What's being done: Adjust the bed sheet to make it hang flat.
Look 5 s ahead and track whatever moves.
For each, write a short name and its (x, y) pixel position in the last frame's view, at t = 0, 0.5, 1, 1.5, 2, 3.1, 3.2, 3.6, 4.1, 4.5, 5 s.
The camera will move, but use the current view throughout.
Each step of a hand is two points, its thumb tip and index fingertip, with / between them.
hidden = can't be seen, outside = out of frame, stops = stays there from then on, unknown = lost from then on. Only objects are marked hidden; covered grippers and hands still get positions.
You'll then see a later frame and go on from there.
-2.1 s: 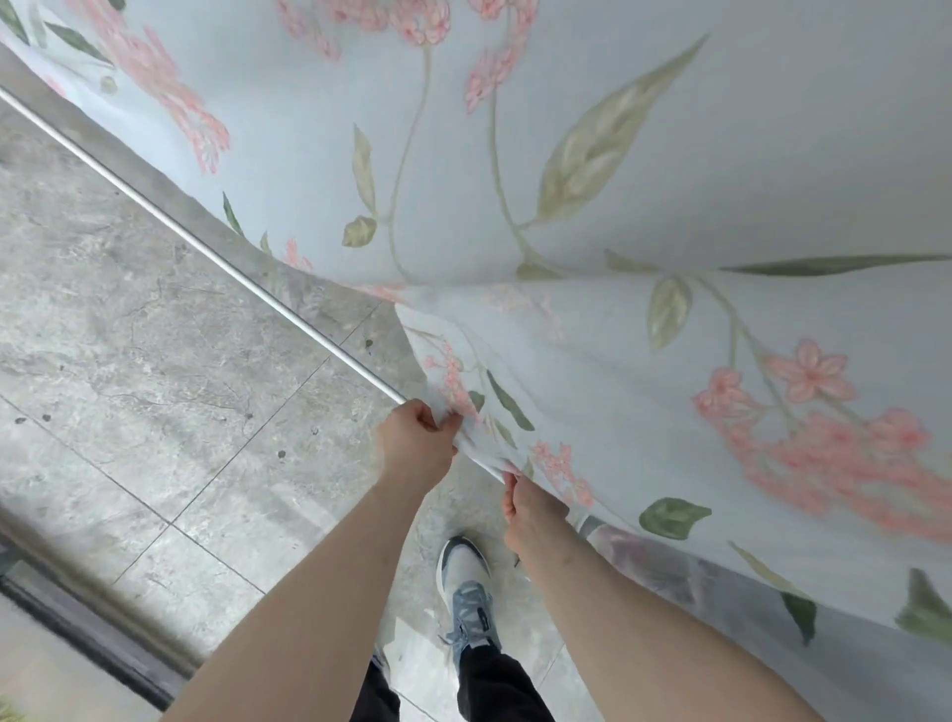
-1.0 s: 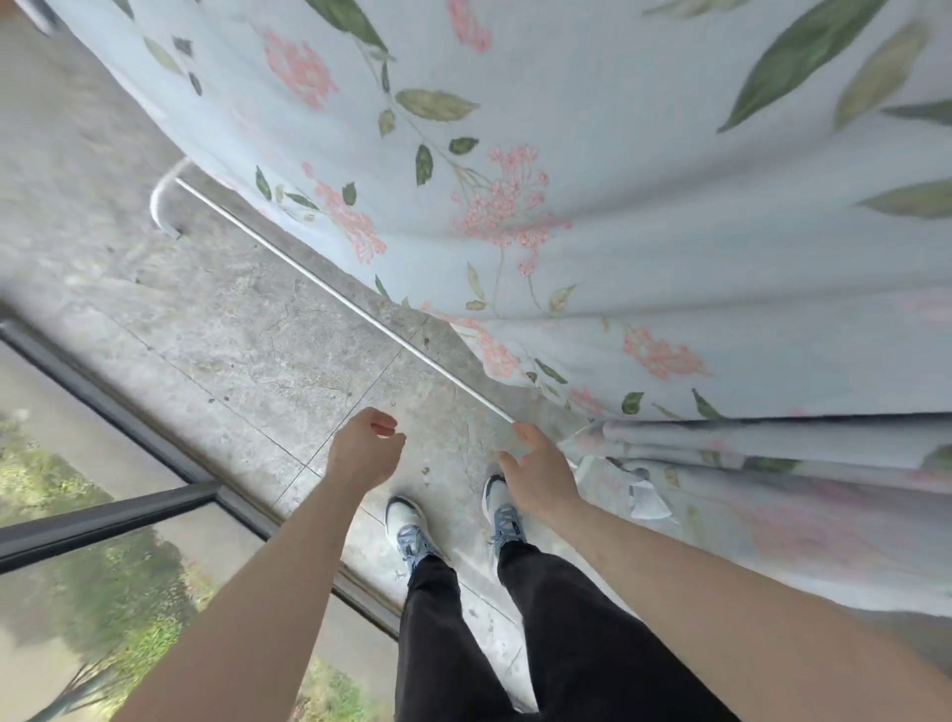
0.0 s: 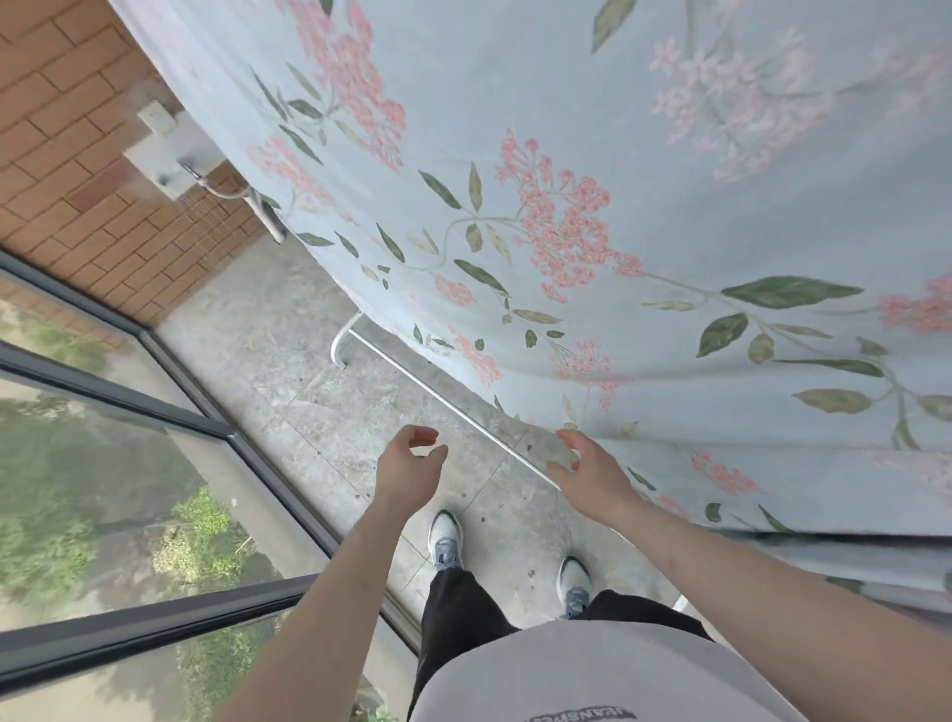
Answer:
light blue floral bed sheet: (625, 238) (625, 238) (625, 238) (625, 238) (520, 217) (697, 206) stops
left hand: (442, 446)/(437, 436) (308, 323)/(307, 312) (184, 174)/(181, 160) outside outside (493, 385)/(508, 357) (523, 416)/(537, 393) (642, 484)/(659, 467) (799, 584)/(805, 552) (907, 697)/(910, 654) (942, 692)/(939, 652)
right hand: (550, 462)/(560, 433) (426, 364)/(439, 338) (297, 207)/(300, 172) (178, 56)/(181, 14) outside (647, 513)/(669, 481) (682, 542)/(707, 510) (788, 599)/(815, 569) outside outside outside

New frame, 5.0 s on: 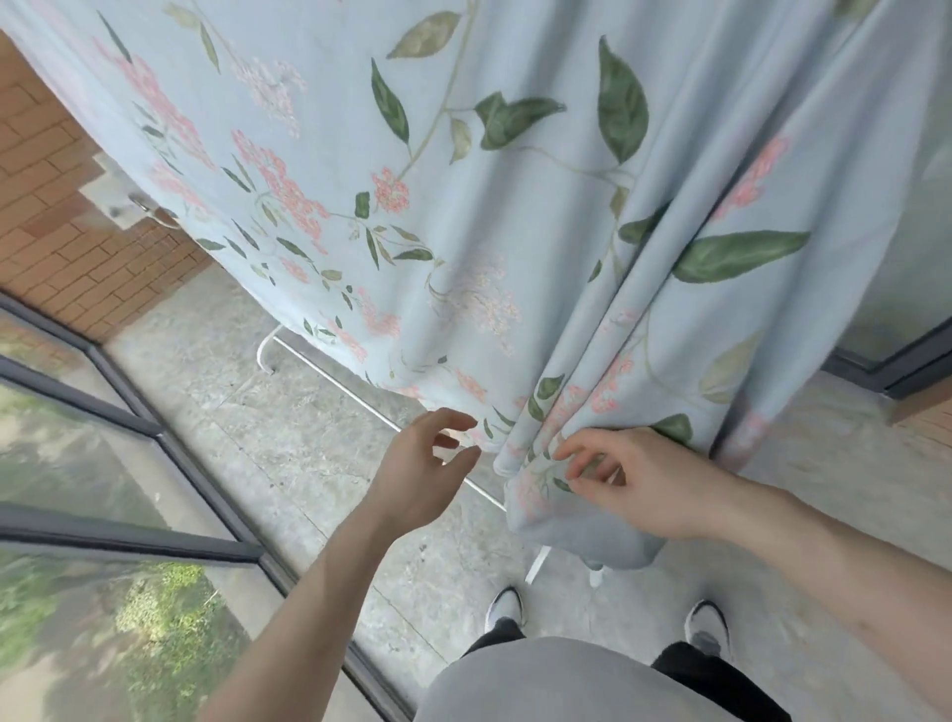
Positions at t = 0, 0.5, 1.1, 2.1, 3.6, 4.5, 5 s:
light blue floral bed sheet: (491, 223) (491, 223) (491, 223) (902, 149) (659, 51) (596, 119) (636, 81)
left hand: (474, 445)/(476, 423) (600, 442)/(592, 424) (714, 375)/(689, 347) outside (859, 254)/(866, 259) unknown
right hand: (570, 481)/(555, 461) (728, 464)/(703, 455) (909, 319)/(842, 345) outside outside outside outside

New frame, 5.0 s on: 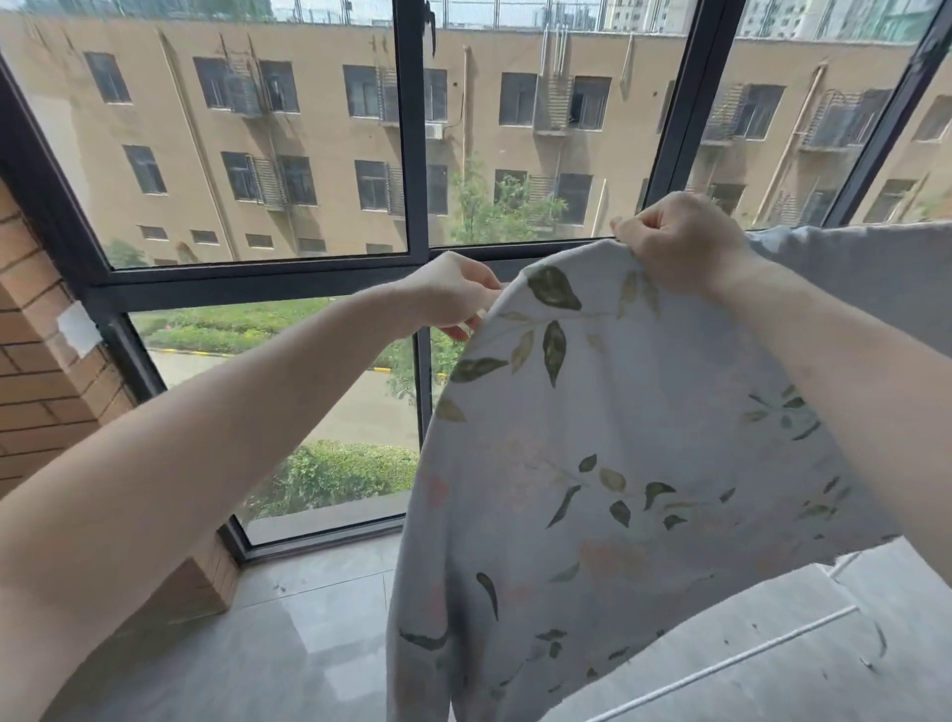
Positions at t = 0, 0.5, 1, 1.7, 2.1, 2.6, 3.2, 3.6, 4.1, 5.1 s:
light blue floral bed sheet: (654, 447) (673, 447) (720, 472) (719, 448) (748, 462) (764, 466) (847, 448) (863, 434) (808, 444) (830, 451)
left hand: (506, 301)/(504, 317) (451, 369)/(456, 376) (545, 247)/(576, 260) (604, 191)/(592, 203) (588, 196)/(565, 234) (517, 257)/(503, 316) (655, 213)/(601, 285) (638, 219)/(602, 286) (635, 268)/(580, 262) (842, 269)/(787, 245)
right hand: (617, 222)/(667, 258) (615, 209)/(640, 266) (651, 219)/(685, 258) (746, 168)/(735, 192) (713, 208)/(764, 253) (786, 224)/(766, 251) (897, 203)/(879, 258) (910, 205)/(875, 231) (753, 253)/(737, 253) (855, 262)/(834, 241)

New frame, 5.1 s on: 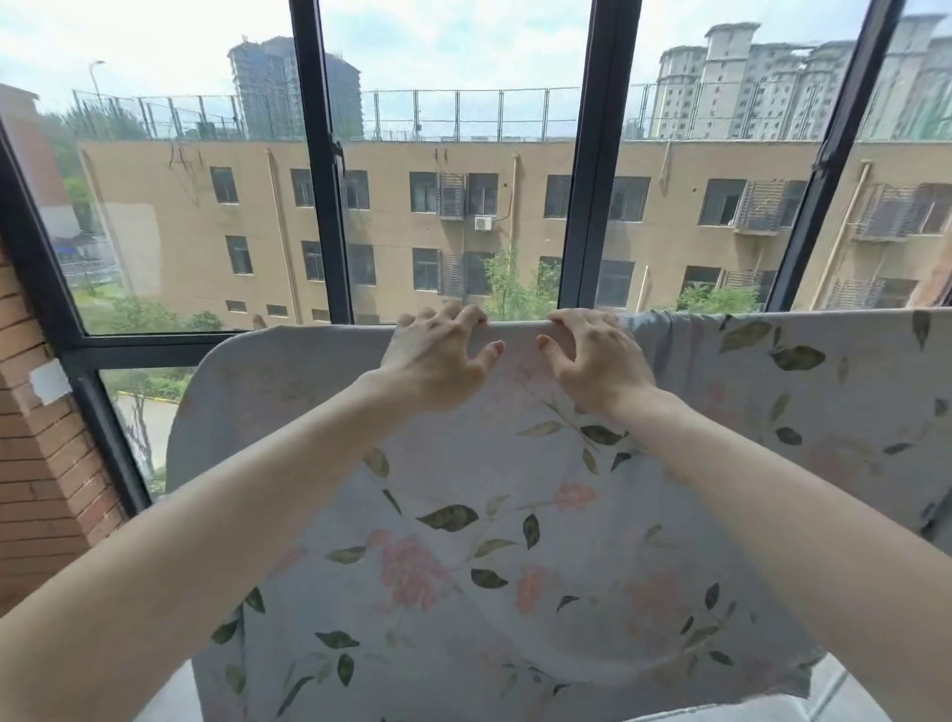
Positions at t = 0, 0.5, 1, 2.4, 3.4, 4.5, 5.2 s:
light blue floral bed sheet: (550, 514) (686, 465) (750, 460) (918, 399) outside outside outside
left hand: (502, 341)/(485, 320) (669, 312)/(628, 332) (714, 309)/(685, 320) (851, 279)/(797, 317) outside outside outside
right hand: (546, 337)/(552, 318) (761, 308)/(753, 316) (813, 304)/(796, 316) outside outside outside outside

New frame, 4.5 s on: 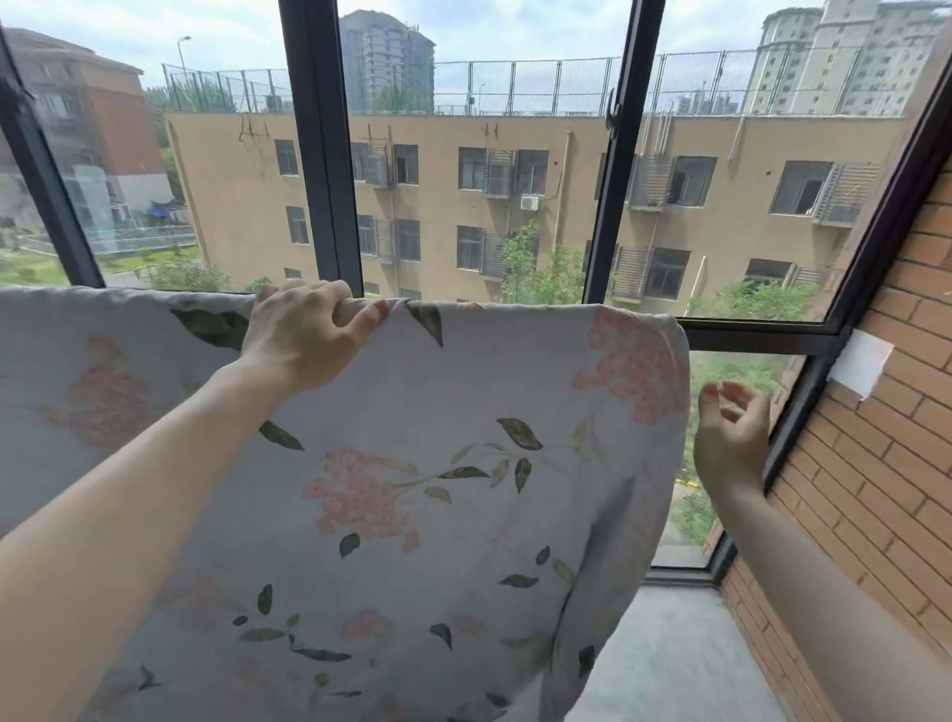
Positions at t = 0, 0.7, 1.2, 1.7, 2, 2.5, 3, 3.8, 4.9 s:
light blue floral bed sheet: (357, 506) (391, 525) (353, 518) (343, 471) (343, 471) (343, 471) (343, 471) (343, 471) outside
left hand: (378, 300)/(338, 329) (392, 305)/(360, 331) (398, 290)/(358, 322) (338, 456)/(323, 410) (60, 711)/(62, 677) outside outside outside outside
right hand: (708, 383)/(718, 385) (721, 373)/(711, 384) (663, 469)/(665, 452) (500, 554)/(500, 526) (348, 637)/(349, 605) outside outside outside outside

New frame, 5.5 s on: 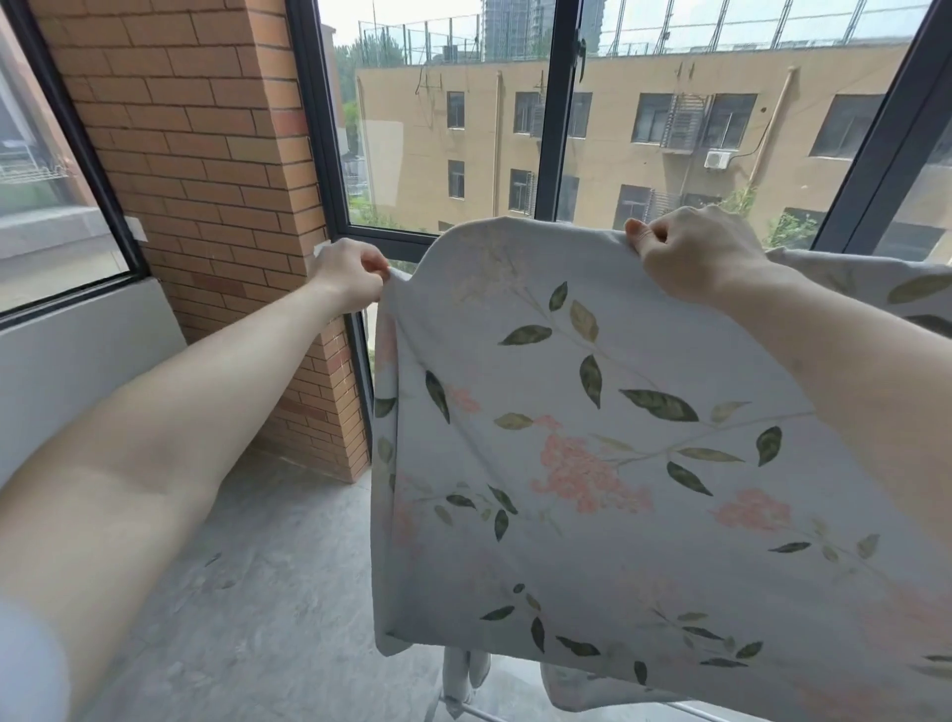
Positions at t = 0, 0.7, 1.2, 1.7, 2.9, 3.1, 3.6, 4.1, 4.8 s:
light blue floral bed sheet: (684, 469) (674, 458) (687, 451) (684, 443) (798, 464) (846, 469) outside outside outside
left hand: (377, 276)/(393, 276) (489, 216)/(486, 243) (521, 207)/(475, 256) (578, 213)/(535, 256) (706, 252)/(658, 253) (869, 304)/(851, 251) (884, 295)/(870, 247) outside outside
right hand: (630, 217)/(668, 271) (631, 210)/(661, 261) (647, 222)/(687, 231) (722, 222)/(733, 285) outside/(942, 308) outside/(947, 297) outside outside outside

